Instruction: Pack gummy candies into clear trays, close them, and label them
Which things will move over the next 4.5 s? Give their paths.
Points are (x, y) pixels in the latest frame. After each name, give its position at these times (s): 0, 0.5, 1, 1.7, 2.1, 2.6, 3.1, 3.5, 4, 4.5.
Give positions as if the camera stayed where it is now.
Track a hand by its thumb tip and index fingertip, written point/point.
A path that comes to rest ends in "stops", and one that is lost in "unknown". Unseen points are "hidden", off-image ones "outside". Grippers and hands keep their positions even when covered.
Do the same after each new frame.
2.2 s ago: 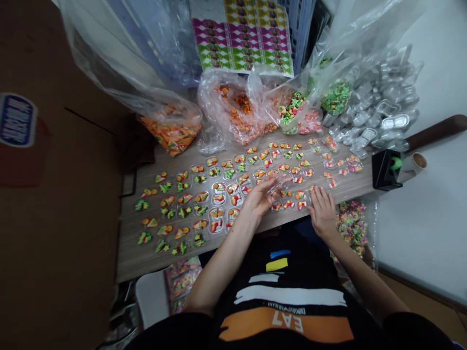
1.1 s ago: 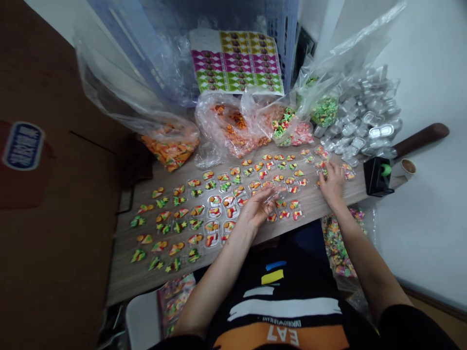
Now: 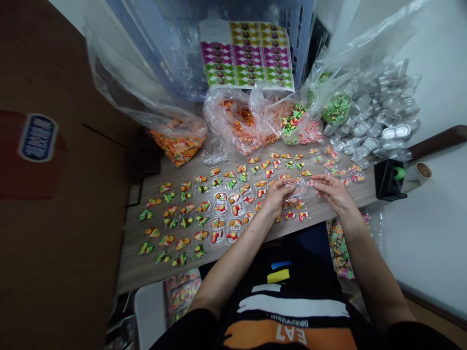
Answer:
stack of clear plastic lids: (294, 190) (286, 191) (287, 194) (285, 195) (285, 196) (286, 196) (284, 193) (282, 195) (296, 195) (283, 191)
clear plastic lid: (304, 184) (310, 174) (311, 180) (310, 178) hidden hidden hidden hidden hidden hidden
left hand: (297, 187)/(295, 182) (287, 184)/(284, 179) (289, 189)/(288, 184) (286, 189)/(284, 185) (286, 189)/(284, 185) (286, 190)/(285, 185) (283, 190)/(282, 184) (281, 190)/(281, 185) (300, 191)/(298, 185) (287, 183)/(286, 177)
right hand: (313, 186)/(312, 179) (318, 173)/(324, 176) (316, 179)/(315, 180) (312, 180)/(307, 172) (308, 184)/(308, 174) (307, 189)/(308, 174) (307, 188)/(301, 176) (311, 188)/(310, 175) (314, 184)/(310, 179) (318, 159)/(316, 157)

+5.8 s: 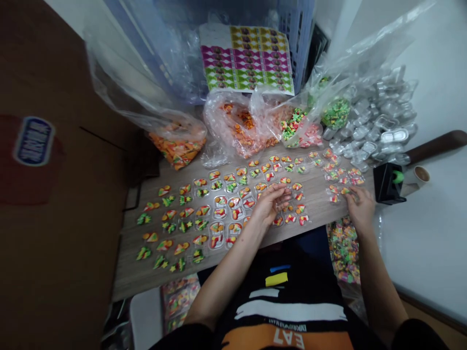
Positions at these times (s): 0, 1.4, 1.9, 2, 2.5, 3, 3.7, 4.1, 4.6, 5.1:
stack of clear plastic lids: (283, 197) (273, 199) (271, 198) (271, 198) (275, 198) (278, 198) (282, 183) (282, 175) hidden hidden
left hand: (285, 190)/(285, 186) (275, 189)/(275, 185) (273, 190)/(273, 185) (272, 190)/(272, 185) (276, 190)/(276, 185) (280, 189)/(279, 185) (282, 176)/(279, 176) (282, 173)/(280, 169) (284, 173)/(283, 156) (288, 171)/(284, 160)
right hand: (349, 193)/(347, 187) (304, 170)/(302, 164) (304, 171)/(300, 162) (302, 173)/(299, 164) (303, 176)/(300, 165) (310, 165)/(308, 158) (290, 177)/(289, 174) (284, 185)/(282, 172) (295, 162)/(300, 154) (293, 167)/(297, 158)

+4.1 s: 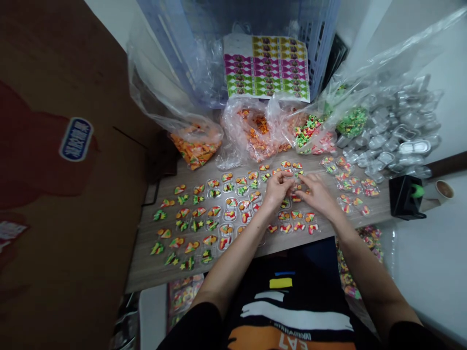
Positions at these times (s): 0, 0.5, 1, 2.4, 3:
left hand: (294, 179)/(293, 176) (295, 179)/(295, 162) (299, 178)/(296, 166) (299, 178)/(304, 169) (272, 159)/(278, 158)
right hand: (295, 191)/(294, 178) (306, 169)/(312, 162) (305, 173)/(309, 165) (306, 178)/(306, 169) (332, 168)/(335, 160)

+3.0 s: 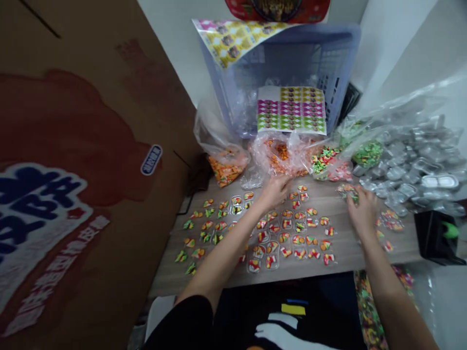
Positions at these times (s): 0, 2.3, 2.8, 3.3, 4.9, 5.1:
bunch of clear plastic lids: hidden hidden (245, 101) (244, 116) (330, 193) (332, 188)

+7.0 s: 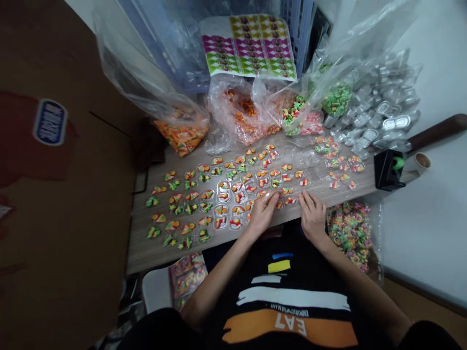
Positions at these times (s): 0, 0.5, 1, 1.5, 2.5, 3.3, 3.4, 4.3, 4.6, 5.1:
clear tray of gummies: (304, 198) (304, 199) (329, 191) (345, 172) hidden hidden hidden hidden hidden hidden
clear tray of gummies: (301, 178) (301, 178) (301, 178) (301, 178) (301, 180) (294, 186) (293, 186) (300, 190) (308, 196) (335, 191)
left hand: (279, 193)/(284, 192) (283, 189)/(288, 189) (288, 185)/(290, 190) (295, 189)/(296, 199) (294, 194)/(300, 185) (289, 194)/(294, 186) (290, 194)/(294, 187) (300, 200)/(302, 188) (309, 180)/(304, 175) (316, 176)/(308, 168)
right hand: (303, 209)/(298, 193) (302, 215)/(296, 199) (336, 202)/(326, 186) (339, 177)/(343, 162) (305, 187)/(298, 175) (297, 198)/(292, 183) (296, 199)/(290, 185) (305, 204)/(297, 195) (305, 206)/(302, 197) (331, 192)/(330, 184)

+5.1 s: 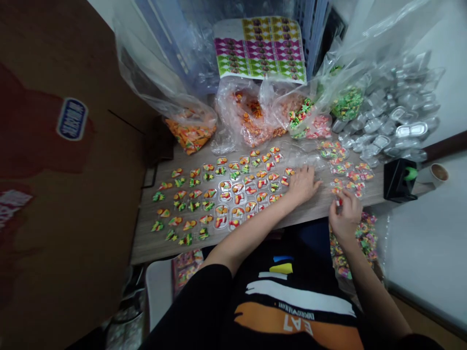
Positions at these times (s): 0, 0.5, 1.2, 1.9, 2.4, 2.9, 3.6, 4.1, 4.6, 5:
clear tray of gummies: hidden (289, 202) (289, 202) (295, 203) (292, 205) (292, 205) (302, 201) (320, 166) hidden hidden
clear plastic lid: hidden hidden hidden hidden hidden hidden hidden hidden (312, 178) (301, 184)
left hand: (320, 182)/(312, 173) (295, 180)/(301, 174) (281, 205)/(282, 195) (287, 205)/(291, 196) (286, 213)/(292, 201) (284, 214)/(290, 205) (288, 201)/(293, 193) (279, 195)/(284, 191) (280, 188)/(284, 182) (280, 175)/(281, 179)
right hand: (335, 201)/(334, 191) (308, 194)/(305, 186) (298, 204)/(298, 195) (294, 205)/(297, 193) (289, 221)/(292, 202) (293, 222)/(291, 205) (302, 206)/(302, 195) (310, 167)/(313, 164) (305, 178)/(307, 174) (303, 186)/(305, 180)

